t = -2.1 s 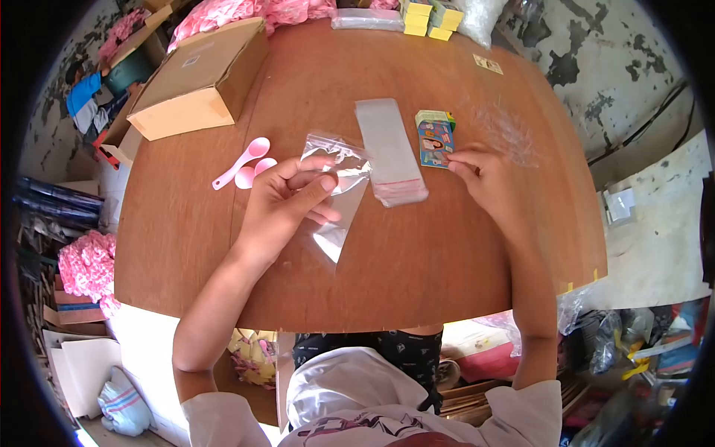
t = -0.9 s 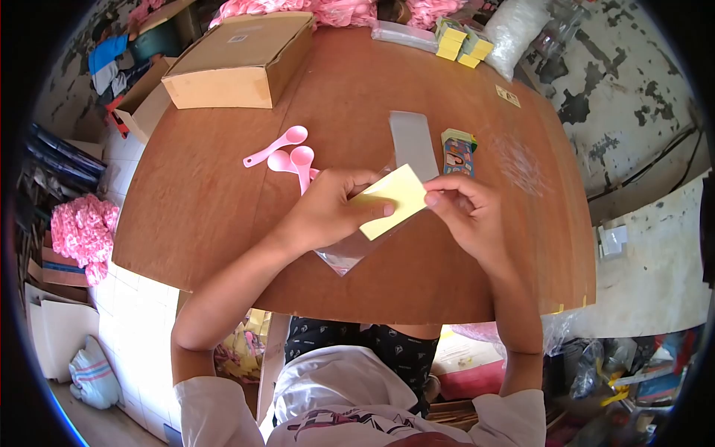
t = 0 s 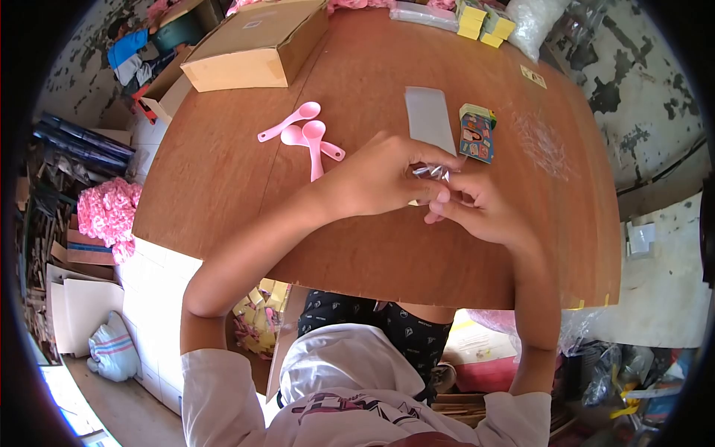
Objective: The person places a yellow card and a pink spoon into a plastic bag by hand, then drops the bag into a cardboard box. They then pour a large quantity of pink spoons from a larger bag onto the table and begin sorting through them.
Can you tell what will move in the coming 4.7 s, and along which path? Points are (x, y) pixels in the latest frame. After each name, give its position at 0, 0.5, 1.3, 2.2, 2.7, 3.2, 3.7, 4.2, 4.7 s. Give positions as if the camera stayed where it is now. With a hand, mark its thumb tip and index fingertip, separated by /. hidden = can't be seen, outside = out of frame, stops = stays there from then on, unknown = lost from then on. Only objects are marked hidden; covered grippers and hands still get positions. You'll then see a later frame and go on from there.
pink plastic spoon: (306, 141) (306, 141) (375, 120) (444, 160) (440, 172) (421, 174) (405, 190) (405, 212) (399, 183)
yellow card with printed front: (414, 202) (357, 262) (356, 241) (372, 228) (369, 229) (373, 231) (360, 235) (359, 242) (371, 211)
clear plastic bag: (430, 179) (384, 258) (374, 231) (386, 216) (387, 216) (394, 214) (382, 217) (386, 223) (393, 192)
left hand: (442, 192)/(453, 160) (394, 281)/(446, 243) (407, 242)/(445, 186) (413, 217)/(427, 156) (414, 212)/(427, 149) (410, 170)/(426, 160) (402, 174)/(418, 153) (406, 193)/(429, 169) (382, 147)/(399, 121)
right hand: (435, 209)/(426, 195) (415, 142)/(410, 138) (406, 113)/(401, 103) (478, 137)/(473, 122) (469, 143)/(464, 128) (446, 152)/(449, 139) (430, 157)/(434, 150) (449, 167)/(449, 163) (561, 148)/(566, 135)

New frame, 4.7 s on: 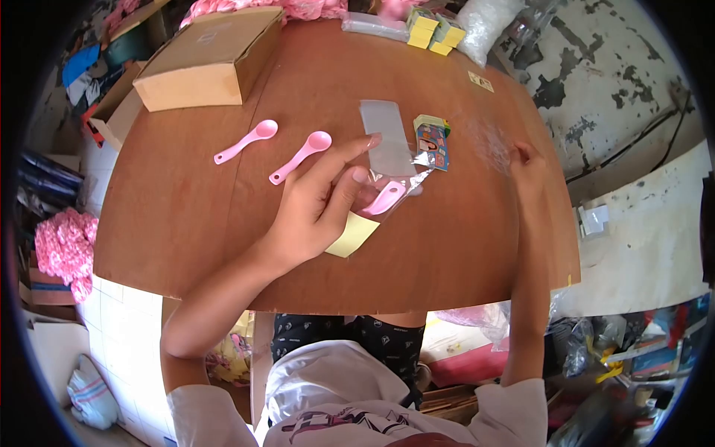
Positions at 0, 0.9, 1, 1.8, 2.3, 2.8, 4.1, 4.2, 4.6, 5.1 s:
pink plastic spoon: (379, 203) (382, 182) (380, 190) (394, 194) (390, 193) (389, 202) hidden hidden hidden hidden
yellow card with printed front: (351, 232) (375, 200) (374, 205) (389, 219) (383, 229) (383, 238) hidden hidden hidden hidden
clear plastic bag: (371, 212) (382, 182) (382, 187) (391, 206) (385, 214) (386, 225) hidden hidden hidden hidden
clear plastic bag: hidden hidden hidden hidden hidden hidden (391, 148) (392, 148) (392, 149) (365, 185)
left hand: (358, 169)/(373, 142) (382, 214)/(383, 144) (381, 212)/(385, 161) (384, 185)/(392, 172) (376, 174)/(386, 162) (364, 187)/(380, 180) (264, 368)/(262, 342) (297, 379)/(314, 353) (367, 196)/(385, 175) (357, 179)/(362, 169)
right hand: (513, 149)/(516, 137) (418, 144)/(416, 136) (419, 147)/(412, 119) (414, 184)/(405, 175) (422, 183)/(415, 174) (424, 198)/(415, 194) (402, 170)/(405, 169) (402, 169)/(406, 169) (406, 183)/(409, 182) (444, 162)/(443, 146)

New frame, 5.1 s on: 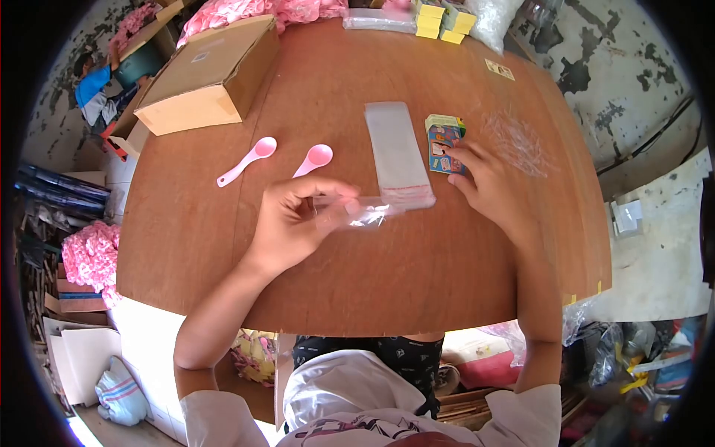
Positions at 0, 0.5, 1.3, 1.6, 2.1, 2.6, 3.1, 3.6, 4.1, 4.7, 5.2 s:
pink plastic spoon: (306, 167) (306, 167) (306, 167) (306, 167) (306, 167) (306, 167) (299, 159) (479, 152) (423, 191) (409, 199) (412, 195)
yellow card with printed front: (445, 149) (449, 147) (365, 234) (356, 246) (356, 254) (358, 301) (352, 293) (358, 254) (370, 266) (356, 270) (371, 234)
clear plastic bag: (357, 210) (356, 217) (364, 243) (360, 244) (378, 247) (388, 289) (373, 274) (372, 240) (384, 248) (369, 255) (386, 219)
left hand: (348, 205)/(353, 193) (358, 207)/(364, 203) (369, 224)/(371, 223) (379, 221)/(384, 215) (427, 222)/(428, 192) (388, 312)/(415, 279) (383, 291)/(411, 248) (380, 244)/(386, 205) (395, 255)/(401, 210) (389, 250)/(391, 195) (388, 257)/(377, 173)
right hand: (457, 169)/(455, 151) (488, 150)/(482, 146) (402, 214)/(398, 206) (397, 234)/(387, 220) (410, 235)/(396, 219) (392, 144)/(388, 148) (323, 162)/(300, 153) (489, 143)/(509, 115) (436, 178)/(454, 147) (433, 172)/(433, 157) (427, 184)/(424, 168)

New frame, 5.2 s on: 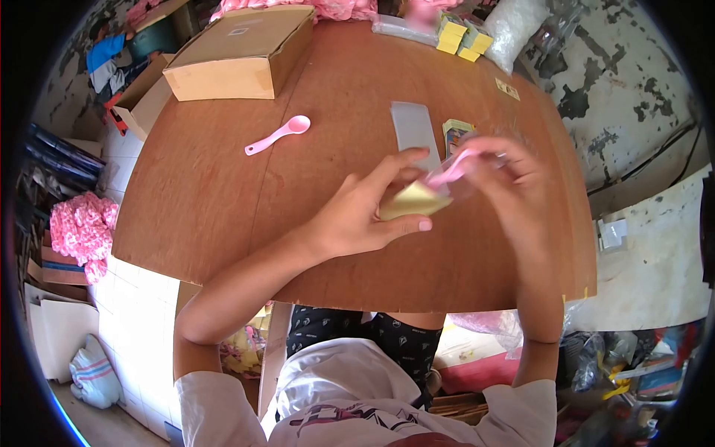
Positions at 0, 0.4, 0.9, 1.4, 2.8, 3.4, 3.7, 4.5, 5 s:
pink plastic spoon: (445, 175) (430, 135) (398, 226) hidden hidden (396, 189) (401, 190) (404, 191) (407, 182)
yellow card with printed front: (413, 201) (419, 149) (377, 266) (378, 275) (374, 274) (390, 225) (399, 222) (405, 221) (409, 216)
clear plastic bag: (429, 188) (435, 134) (397, 238) (397, 251) (413, 251) (413, 193) (418, 196) (414, 189) (418, 186)
left hand: (426, 222)/(424, 150) (410, 191)/(396, 123) (416, 202)/(421, 185) (419, 226)/(425, 185) (419, 239)/(446, 208) (408, 181)/(408, 147) (414, 191)/(411, 156) (416, 214)/(420, 191) (414, 180)/(418, 165)
right hand: (466, 162)/(464, 150) (473, 125)/(469, 109) (437, 176)/(431, 163) (433, 189)/(436, 187) (460, 206)/(459, 205) (545, 158)/(543, 152) (438, 185)/(433, 160) (465, 146)/(468, 123) (445, 179)/(438, 173)

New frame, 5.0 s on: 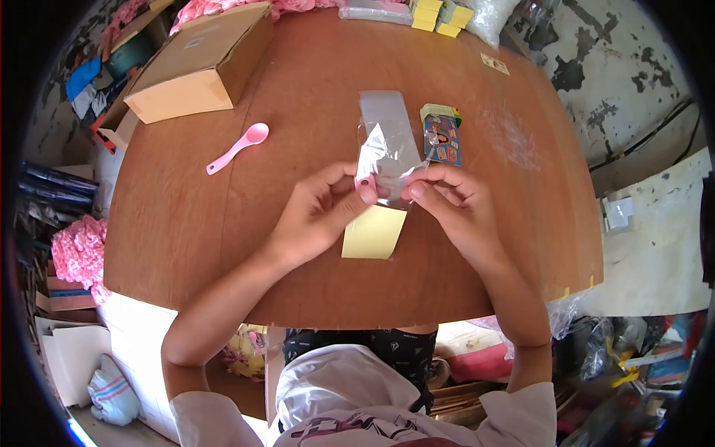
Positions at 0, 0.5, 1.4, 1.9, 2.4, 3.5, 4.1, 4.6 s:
pink plastic spoon: (368, 192) (368, 194) (371, 199) (348, 358) hidden hidden hidden hidden
yellow card with printed front: (373, 232) (377, 233) (375, 238) (352, 379) hidden hidden hidden hidden
clear plastic bag: (381, 196) (382, 206) (381, 224) (348, 366) hidden hidden hidden hidden
clear plastic bag: hidden hidden hidden (400, 146) (400, 146) (390, 141) (380, 192) (329, 206)
left hand: (373, 191)/(381, 169) (358, 174)/(373, 164) (357, 196)/(364, 190) (341, 369)/(368, 354) (323, 390)/(334, 360) (374, 218)/(381, 186) (355, 192)/(366, 184) (328, 153)/(341, 156)
right hand: (413, 184)/(405, 177) (417, 177)/(411, 169) (414, 200)/(408, 188) (435, 179)/(435, 156) (396, 211)/(401, 179) (421, 158)/(424, 136) (423, 179)/(417, 152) (456, 149)/(457, 138)

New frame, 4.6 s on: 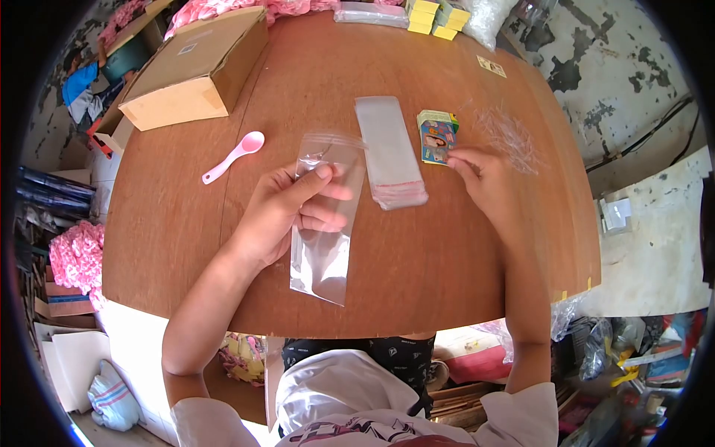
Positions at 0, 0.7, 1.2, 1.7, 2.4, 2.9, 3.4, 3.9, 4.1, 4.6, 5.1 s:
pink plastic spoon: (232, 156) (232, 156) (232, 156) (232, 156) (232, 156) (229, 161) (392, 135) (417, 207) (436, 190) (454, 230) (426, 200)
yellow card with printed front: (437, 143) (413, 166) (374, 220) (348, 247) (346, 265) (329, 314) (340, 287) (347, 268) stops
clear plastic bag: (326, 218) (335, 249) (335, 263) (341, 262) (341, 266) (328, 314) (332, 285) (351, 257) (351, 258) (356, 255) (357, 257)
left hand: (324, 166)/(337, 167) (362, 215)/(368, 212) (367, 227)/(367, 231) (379, 215)/(383, 203) (371, 261)/(383, 216) (345, 338)/(389, 290) (361, 305)/(390, 235) (377, 257)/(384, 209) (375, 265)/(384, 211) (376, 260)/(376, 207) (381, 266)/(384, 212)
right hand: (454, 157)/(454, 145) (454, 164)/(446, 157) (403, 202)/(399, 195) (392, 236)/(379, 220) (388, 229)/(376, 218) (235, 160)/(217, 151) (384, 138)/(392, 91) (420, 206)/(446, 150) (439, 189)/(470, 143) (453, 230)/(499, 168) (427, 199)/(455, 158)

